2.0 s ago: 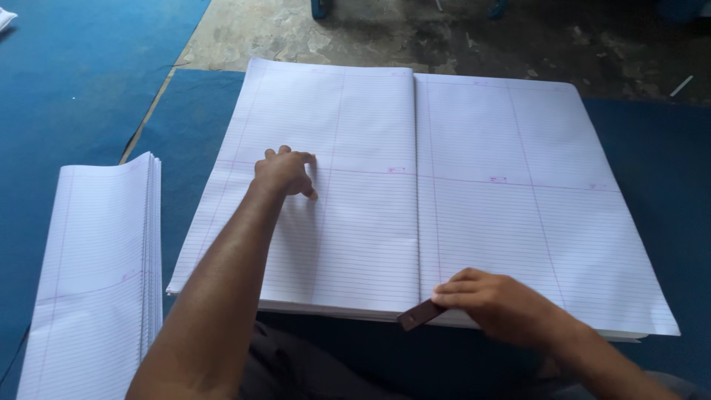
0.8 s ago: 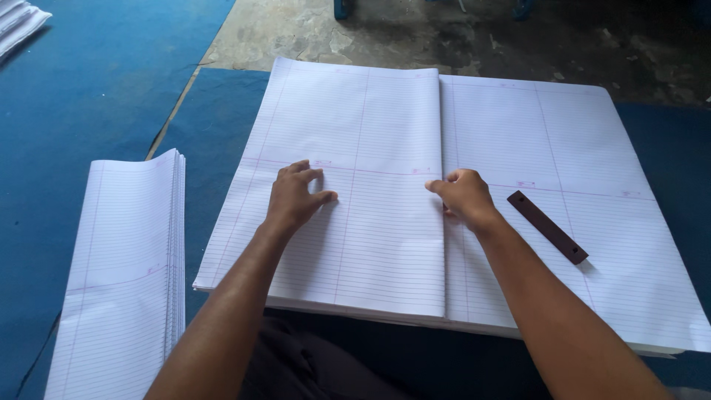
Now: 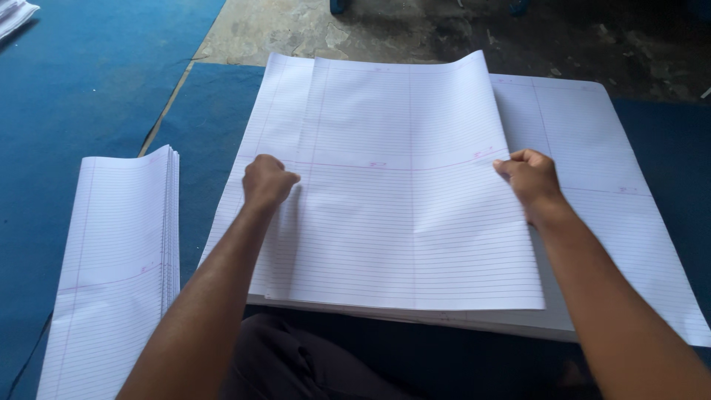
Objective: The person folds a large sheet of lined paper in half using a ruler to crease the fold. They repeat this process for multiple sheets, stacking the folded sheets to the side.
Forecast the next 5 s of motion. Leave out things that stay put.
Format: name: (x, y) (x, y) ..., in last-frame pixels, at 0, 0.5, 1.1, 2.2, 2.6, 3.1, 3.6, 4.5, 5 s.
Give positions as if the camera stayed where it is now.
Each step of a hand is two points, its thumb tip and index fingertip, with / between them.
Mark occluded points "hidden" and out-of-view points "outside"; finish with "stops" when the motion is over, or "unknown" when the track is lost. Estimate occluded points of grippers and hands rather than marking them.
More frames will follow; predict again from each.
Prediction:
folded bunch of lined paper sheets: (409, 178) (424, 179) (381, 186) (361, 175) (356, 174) (355, 174) (355, 174) (358, 175) (360, 172)
left hand: (300, 177)/(287, 176) (312, 180)/(311, 177) (307, 178)/(308, 175) (316, 174)/(307, 174) (311, 177)/(307, 173) (305, 177)/(306, 174) (304, 175)/(306, 173) (305, 168)/(308, 151) (314, 165)/(323, 166)
right hand: (496, 161)/(496, 165) (480, 152)/(490, 143) (351, 166)/(383, 160) (369, 214)/(380, 161) (375, 177)/(393, 148) (376, 184)/(392, 150) (375, 187)/(391, 155) (372, 184)/(390, 152) (487, 196)/(489, 164)

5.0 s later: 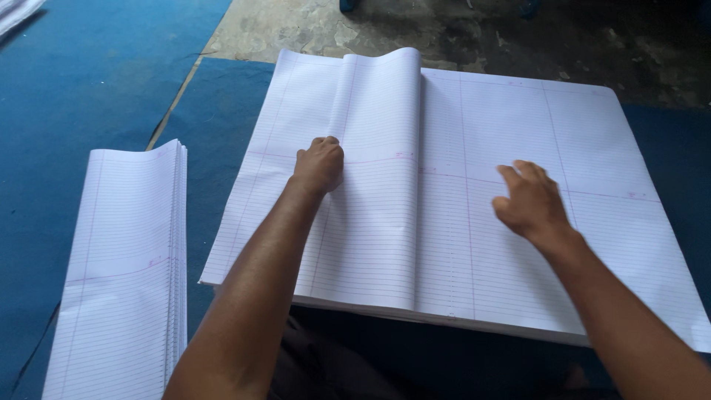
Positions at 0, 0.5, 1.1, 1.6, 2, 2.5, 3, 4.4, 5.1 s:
dark brown ruler: (551, 223) (551, 219) (451, 196) (411, 220) (412, 201) (417, 127) (415, 83) (397, 177) (388, 280)
left hand: (328, 164)/(336, 166) (348, 189)/(355, 153) (349, 186)/(368, 149) (349, 185)/(370, 150) (349, 186)/(371, 150) (351, 186)/(374, 148) (346, 174)/(373, 148) (339, 186)/(352, 146) (339, 189)/(344, 149)
right hand: (501, 197)/(503, 164) (558, 243)/(558, 218) (469, 217)/(449, 188) (433, 229)/(403, 224) (433, 213)/(405, 207) (427, 147)/(416, 139) (425, 107)/(416, 89) (418, 187)/(395, 181) (417, 292)/(389, 280)

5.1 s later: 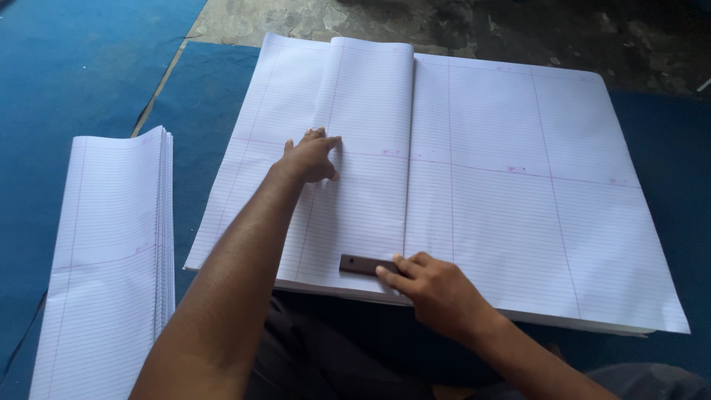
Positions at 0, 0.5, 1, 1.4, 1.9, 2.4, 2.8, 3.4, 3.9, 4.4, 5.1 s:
dark brown ruler: (378, 268) (383, 296) (587, 193) (673, 226) hidden hidden hidden hidden hidden hidden hidden
folded bunch of lined paper sheets: (362, 162) (359, 162) (359, 160) (361, 160) (365, 160) (359, 160) (345, 153) (311, 160) (278, 169) (265, 174) (84, 226)
left hand: (334, 178)/(339, 138) (320, 168)/(340, 142) (383, 199)/(388, 171) (414, 213)/(394, 174) (418, 209)/(416, 164) (404, 176)/(403, 163) (379, 148)/(376, 155) (295, 91)/(307, 70) (232, 154)/(211, 134) (218, 164)/(219, 159) (33, 224)/(32, 207)
right hand: (408, 280)/(381, 268) (417, 304)/(393, 297) (600, 224)/(594, 197) (675, 252)/(685, 231) (665, 292)/(662, 292) (691, 262)/(705, 256) (629, 187)/(635, 174) (338, 141)/(328, 162) (313, 172)/(322, 177) (294, 167)/(308, 161) (125, 227)/(144, 205)

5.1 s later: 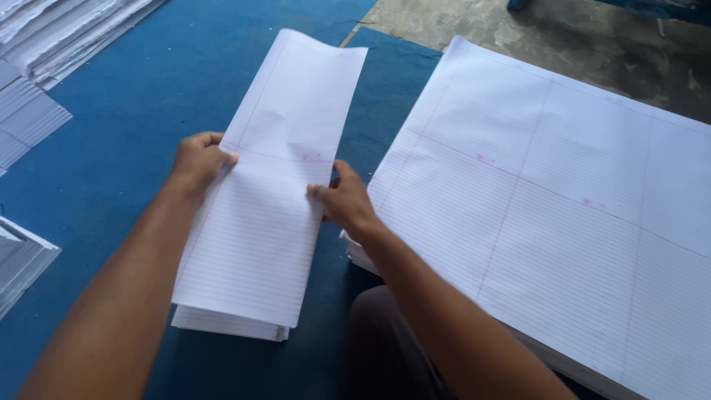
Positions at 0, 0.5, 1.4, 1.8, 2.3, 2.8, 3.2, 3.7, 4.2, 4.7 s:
folded bunch of lined paper sheets: (276, 171) (258, 207) (263, 206) (262, 204) (281, 200) stops
bunch of large lined paper sheets: (605, 217) (605, 217) (605, 217) (605, 217) (605, 217) (605, 217) (605, 217) (582, 222) (587, 224) (592, 226)
left hand: (237, 156)/(237, 141) (223, 197)/(213, 181) (234, 196)/(215, 197) (234, 195)/(203, 181) (298, 141)/(284, 108) (490, 177)/(496, 149) (629, 261)/(637, 245) outside outside outside
right hand: (310, 184)/(322, 168) (287, 227)/(302, 205) (272, 247)/(308, 222) (278, 243)/(302, 199) (332, 180)/(332, 137) (588, 234)/(590, 207) outside outside outside outside

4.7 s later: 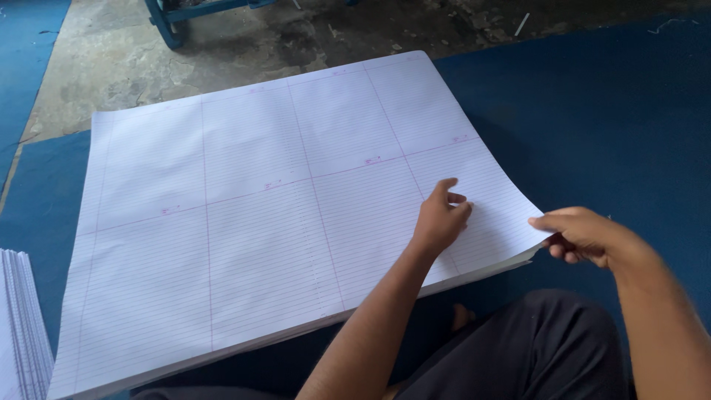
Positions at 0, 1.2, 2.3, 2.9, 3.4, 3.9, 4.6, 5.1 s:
left hand: (467, 204)/(454, 183) (449, 145)/(431, 152) (420, 124)/(415, 136) (426, 123)/(419, 133) (440, 120)/(429, 131) (454, 122)/(429, 132) (481, 133)/(435, 129) (478, 138)/(435, 129)
right hand: (532, 219)/(534, 237) (519, 258)/(544, 262) (527, 261)/(559, 263) stops

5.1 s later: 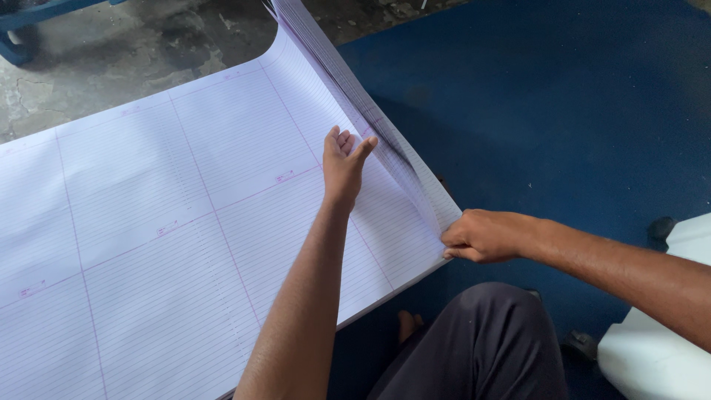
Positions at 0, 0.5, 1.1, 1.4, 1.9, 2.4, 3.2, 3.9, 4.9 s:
left hand: (376, 136)/(336, 128) (374, 139)/(338, 126) (364, 152)/(363, 133) (362, 138)/(363, 133) (381, 143)/(362, 135) (377, 145)/(360, 135) (370, 151)/(364, 131) (367, 147)/(365, 151) (380, 150)/(366, 135)
right hand: (446, 258)/(473, 258) (447, 258)/(472, 260) (441, 260)/(465, 262) (441, 260)/(464, 261) (441, 261)/(465, 261) (441, 261)/(464, 262) (438, 261)/(464, 260) (438, 260)/(461, 258) (417, 166)/(412, 176)

